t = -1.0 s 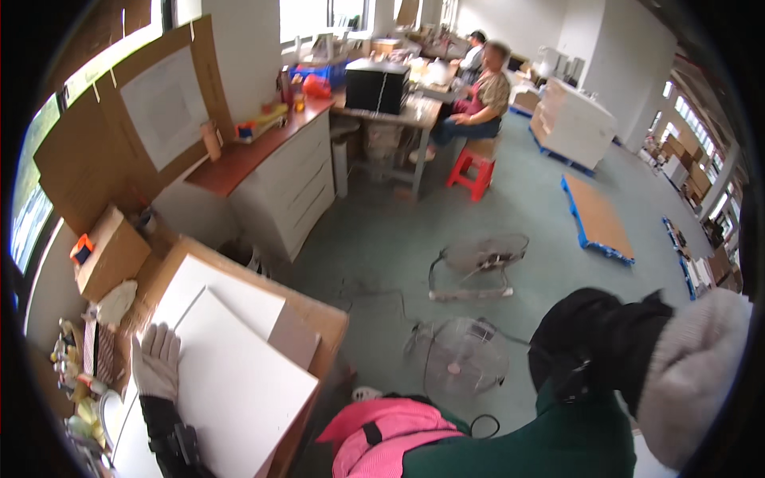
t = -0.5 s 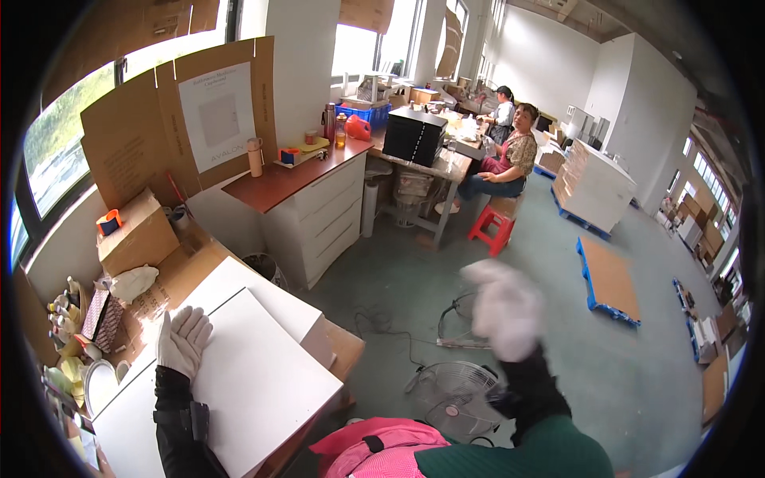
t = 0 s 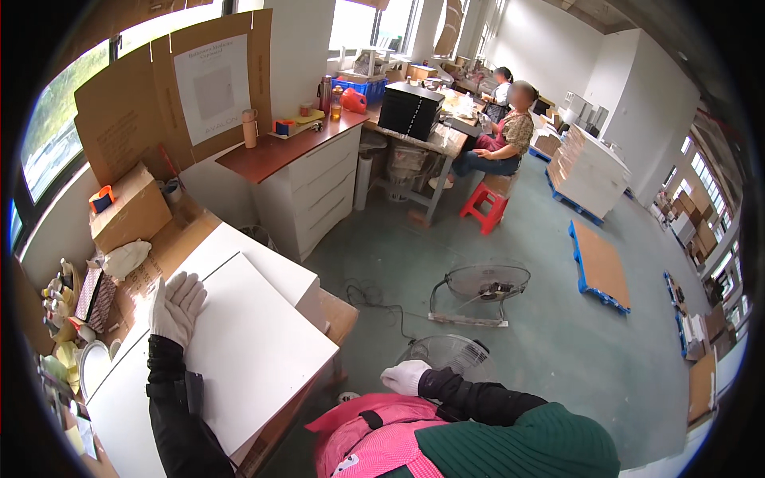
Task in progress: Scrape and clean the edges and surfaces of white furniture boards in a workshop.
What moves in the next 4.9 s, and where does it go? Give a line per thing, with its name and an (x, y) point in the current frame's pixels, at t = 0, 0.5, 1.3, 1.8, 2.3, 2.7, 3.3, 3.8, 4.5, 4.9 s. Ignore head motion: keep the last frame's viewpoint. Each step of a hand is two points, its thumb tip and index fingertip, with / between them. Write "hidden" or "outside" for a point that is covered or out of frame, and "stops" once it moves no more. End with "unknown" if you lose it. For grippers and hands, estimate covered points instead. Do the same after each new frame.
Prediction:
right hand: (387, 381)/(389, 378) (392, 399)/(393, 397) (416, 305)/(395, 301) (695, 394)/(697, 378) (706, 341)/(712, 346) (707, 328)/(720, 337) (519, 261)/(520, 244) (429, 392)/(432, 392) (416, 394)/(429, 394) (417, 388)/(428, 393)

